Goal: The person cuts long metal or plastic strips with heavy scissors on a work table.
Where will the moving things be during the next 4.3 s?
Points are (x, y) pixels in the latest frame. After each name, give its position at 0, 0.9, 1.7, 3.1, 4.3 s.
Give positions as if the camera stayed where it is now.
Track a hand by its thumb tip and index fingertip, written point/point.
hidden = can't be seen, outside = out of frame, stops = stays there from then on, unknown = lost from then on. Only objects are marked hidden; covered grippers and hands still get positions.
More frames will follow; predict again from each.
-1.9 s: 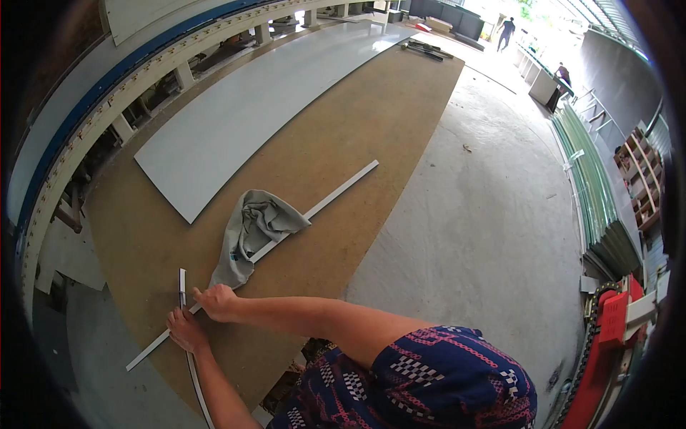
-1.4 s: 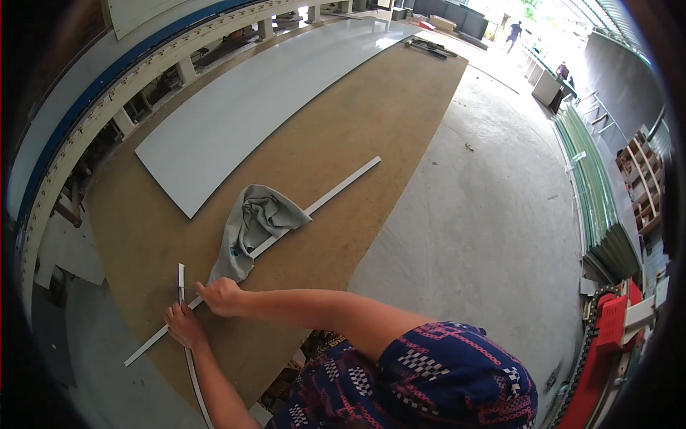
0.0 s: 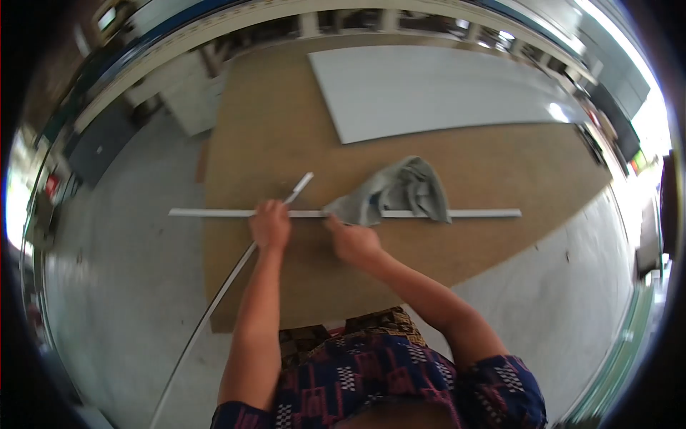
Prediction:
thin metal hand saw: hidden (286, 188) (284, 187) (307, 200) (307, 204)
long white strip with dark edge: (214, 302) (212, 300) (209, 307) (204, 319) (205, 317)
right hand: (340, 239)/(335, 214) (321, 220)/(315, 197) (317, 218)/(312, 195) (349, 236)/(340, 214) (347, 240)/(337, 216)

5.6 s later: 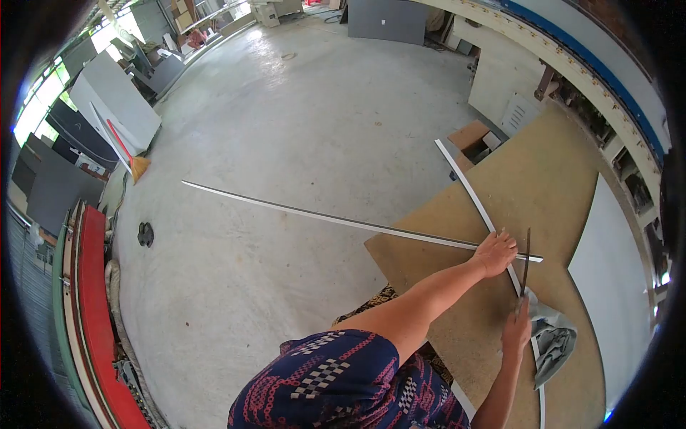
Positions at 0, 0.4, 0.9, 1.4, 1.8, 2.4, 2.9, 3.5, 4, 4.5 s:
thin metal hand saw: (525, 268) (526, 267) (529, 252) (530, 242) (528, 258) (527, 263) (526, 268) (529, 260) (527, 269) (525, 275)
long white strip with dark edge: (370, 226) (373, 228) (378, 228) (382, 230) (390, 231) stops
right hand: (513, 314)/(528, 297) (512, 314)/(526, 295) (516, 294)/(531, 276) (520, 282)/(532, 265) (515, 303)/(529, 287) (517, 301)/(530, 282) (513, 317)/(527, 301) (516, 309)/(529, 292) (510, 320)/(526, 303) (507, 328)/(524, 310)

